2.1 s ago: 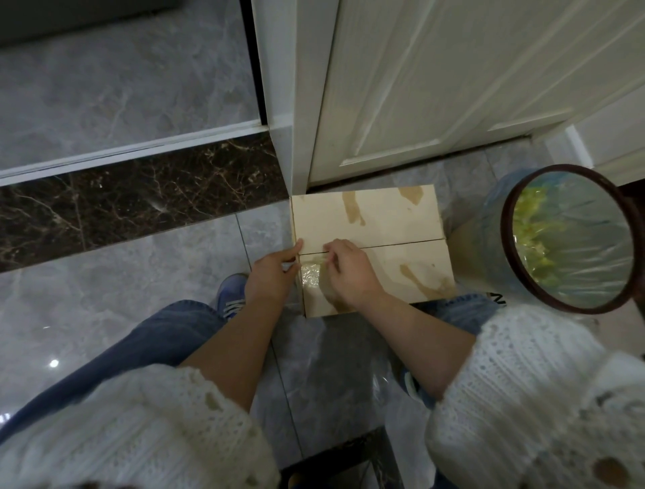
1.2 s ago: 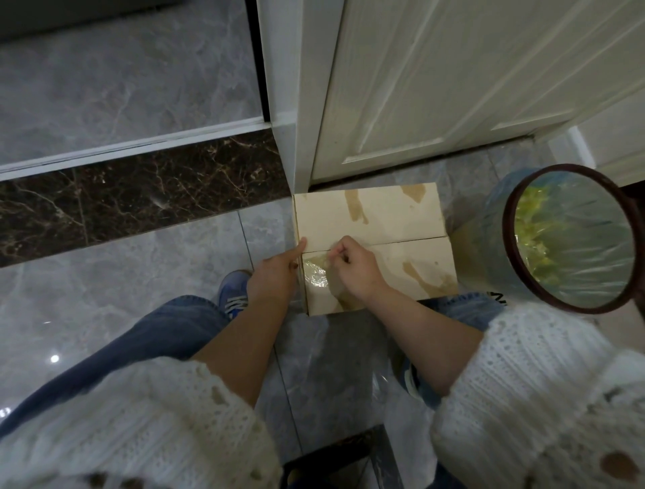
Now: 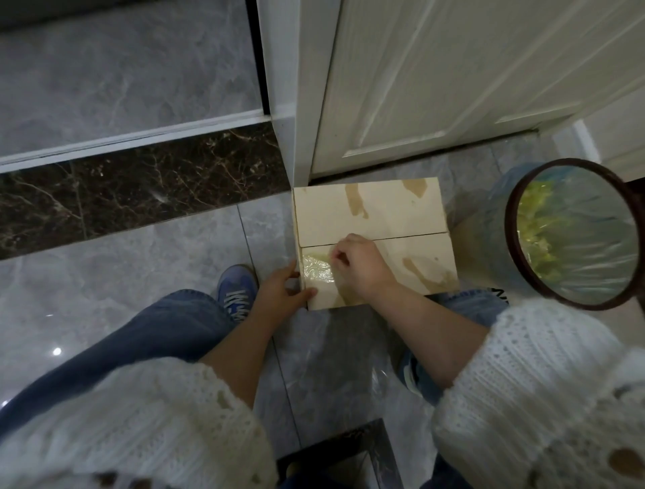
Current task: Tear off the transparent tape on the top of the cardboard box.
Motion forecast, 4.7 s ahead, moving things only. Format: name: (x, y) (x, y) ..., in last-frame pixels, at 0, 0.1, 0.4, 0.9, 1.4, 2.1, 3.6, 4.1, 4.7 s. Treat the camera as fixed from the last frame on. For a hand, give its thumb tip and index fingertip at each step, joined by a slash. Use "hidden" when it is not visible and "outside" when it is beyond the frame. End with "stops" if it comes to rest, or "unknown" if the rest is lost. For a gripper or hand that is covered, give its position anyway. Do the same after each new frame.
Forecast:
yellowish transparent tape piece: (319, 267) (319, 267) (318, 266) (318, 265) (315, 259) (304, 255) (292, 242) (293, 233) (302, 231)
left hand: (312, 288)/(303, 263) (313, 289)/(307, 267) (313, 286)/(306, 261) (313, 285)/(305, 260) (313, 286)/(310, 267) (315, 287)/(309, 270) (312, 278)/(302, 297) (313, 277)/(303, 296) (311, 277)/(307, 295)
right hand: (335, 260)/(330, 260) (337, 258)/(333, 261) (334, 255)/(330, 259) (326, 277)/(320, 255) (317, 263)/(320, 253) (303, 248)/(302, 249) (289, 246)/(296, 242) (292, 233)/(294, 233) (303, 227)/(299, 228)

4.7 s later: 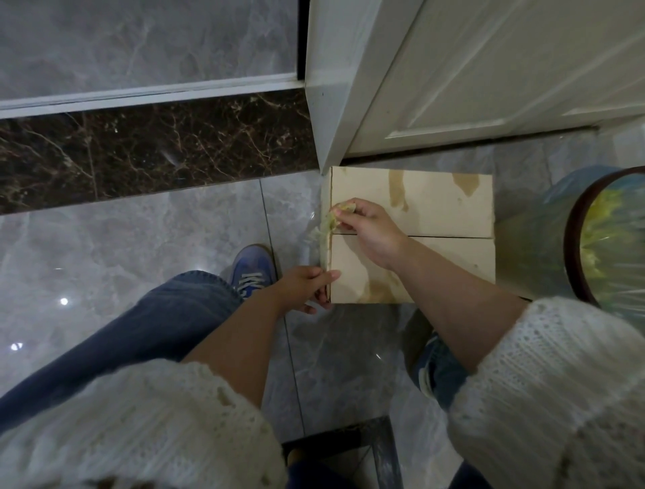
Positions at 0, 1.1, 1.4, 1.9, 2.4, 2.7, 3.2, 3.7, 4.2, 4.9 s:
cream cardboard box: (410, 236) (393, 222) (382, 242) (369, 290) (372, 270) (373, 279) (372, 277) (386, 267) (426, 256) (424, 261)
yellowish transparent tape piece: (334, 218) (368, 211) (413, 244) (468, 287) (426, 271) (428, 281) (542, 220) outside outside hidden
left hand: (337, 269)/(331, 287) (376, 247)/(324, 212) (404, 270)/(309, 200) (421, 322)/(341, 225) (421, 305)/(346, 218) (425, 311)/(352, 222) (423, 312)/(344, 216) (430, 306)/(363, 212) (473, 300)/(411, 209) (476, 290)/(409, 215)
right hand: (335, 214)/(330, 214) (372, 203)/(374, 202) (425, 228)/(431, 229) (482, 275)/(456, 284) (432, 282)/(433, 262) (414, 293)/(431, 264) (552, 219)/(582, 193) outside outside (604, 232)/(593, 223)

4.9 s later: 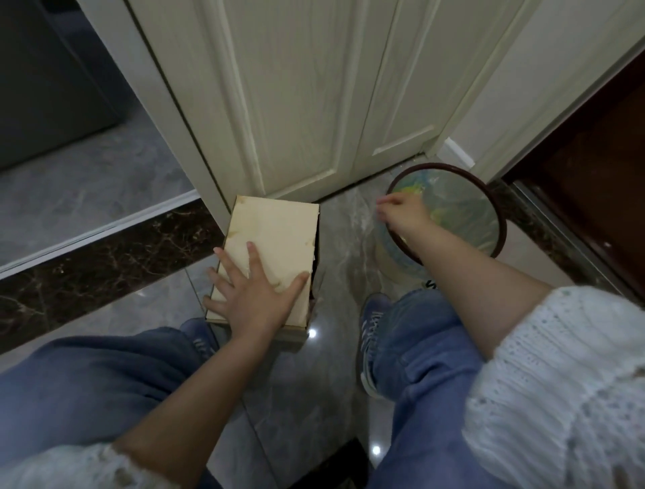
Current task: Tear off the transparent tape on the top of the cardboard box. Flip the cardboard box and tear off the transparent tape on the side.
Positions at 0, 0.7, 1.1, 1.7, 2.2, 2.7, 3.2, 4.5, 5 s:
cream cardboard box: (266, 265) (293, 271) (276, 274) (269, 293) (272, 296) (276, 296) (272, 282) (275, 298) (278, 294)
left hand: (305, 271)/(248, 241) (243, 267)/(250, 264) (261, 257)/(273, 242) (216, 272)/(211, 258) (242, 290)/(240, 301) (224, 264)/(189, 239) (226, 237)/(206, 218) (233, 275)/(213, 261) (234, 276)/(228, 246)
right hand: (379, 209)/(373, 206) (291, 249)/(323, 257) (299, 265)/(308, 285) (310, 268)/(305, 298) (297, 267)/(323, 257) (285, 268)/(297, 229) (292, 228)/(309, 211) (304, 246)/(313, 213) (317, 234)/(318, 238)

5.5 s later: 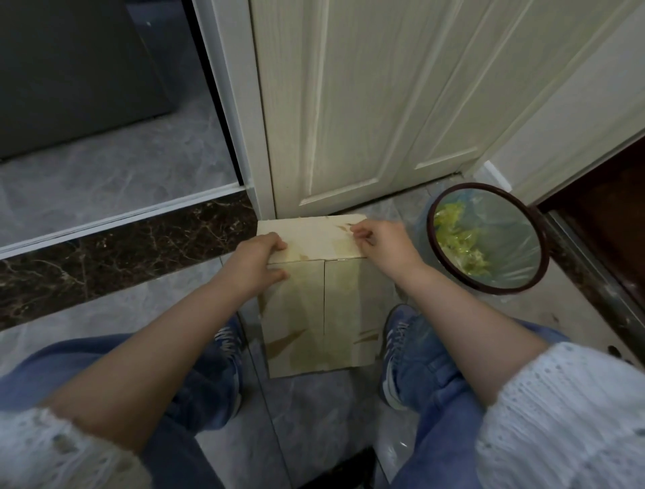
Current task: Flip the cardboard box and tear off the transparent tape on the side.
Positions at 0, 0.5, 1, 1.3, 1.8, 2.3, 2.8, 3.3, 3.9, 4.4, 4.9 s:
thin clear tape strip: (351, 256) (351, 256) (356, 243) (355, 249) (348, 247) (342, 253) (352, 252) (355, 248) (358, 257) stops
left hand: (285, 275)/(282, 247) (284, 273)/(294, 244) (284, 271)/(295, 243) (284, 271)/(294, 243) (287, 266)/(291, 233) (309, 271)/(294, 246) (305, 270)/(294, 247) stops
right hand: (362, 239)/(354, 230) (371, 227)/(361, 228) (369, 239)/(360, 230) (362, 245)/(358, 246) (356, 243)/(346, 236) (338, 248)/(348, 252) (353, 251)/(351, 245) (363, 259)/(351, 250) (358, 267)/(359, 249) (355, 257)/(356, 255) (360, 258)/(363, 259)

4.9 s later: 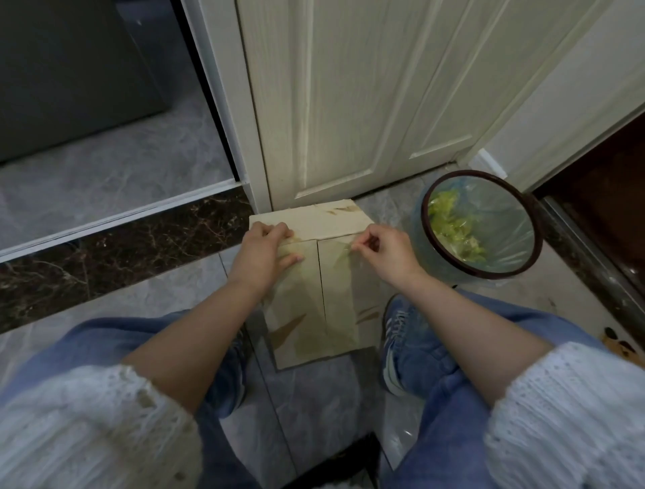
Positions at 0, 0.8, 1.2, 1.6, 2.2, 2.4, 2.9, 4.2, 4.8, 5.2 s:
cream cardboard box: (319, 282) (317, 282) (308, 276) (310, 275) (311, 277) (312, 277) (312, 278) (324, 267) stops
thin clear tape strip: (352, 248) (363, 244) (401, 226) (369, 225) (358, 218) (364, 220) (366, 225) (470, 213) hidden hidden
left hand: (298, 258)/(288, 237) (298, 259)/(286, 239) (289, 250)/(275, 233) (293, 250)/(278, 234) (295, 253)/(280, 236) (295, 253)/(281, 236) (295, 255)/(281, 238) (304, 241)/(287, 224) stops
right hand: (355, 246)/(358, 248) (370, 243)/(363, 241) (425, 219)/(420, 220) (388, 224)/(385, 222) (362, 228)/(365, 219) (363, 228)/(369, 210) (362, 232)/(361, 221) (475, 207)/(473, 203) (466, 201)/(475, 206) (476, 208)/(475, 206)

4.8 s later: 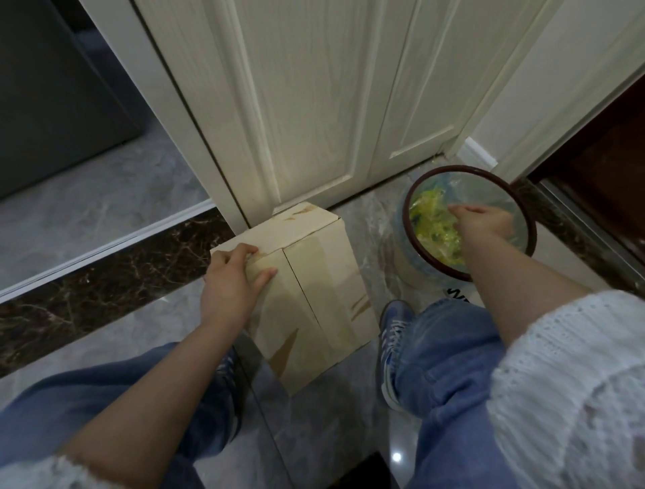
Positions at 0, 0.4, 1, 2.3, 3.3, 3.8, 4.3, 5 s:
cream cardboard box: (298, 290) (298, 290) (297, 289) (302, 298) (317, 294) stops
left hand: (273, 268)/(256, 250) (274, 266)/(256, 250) (273, 265)/(256, 249) (278, 294)/(253, 251) (286, 315)/(271, 246) (295, 313)/(272, 248) (308, 313)/(279, 244) (308, 314)/(270, 240)
right hand: (447, 202)/(456, 207) (460, 208)/(457, 205) (465, 201)/(470, 206) (318, 252)/(298, 221) (296, 294)/(286, 252) (299, 297)/(279, 263) (308, 263)/(300, 243) (308, 255)/(304, 256)

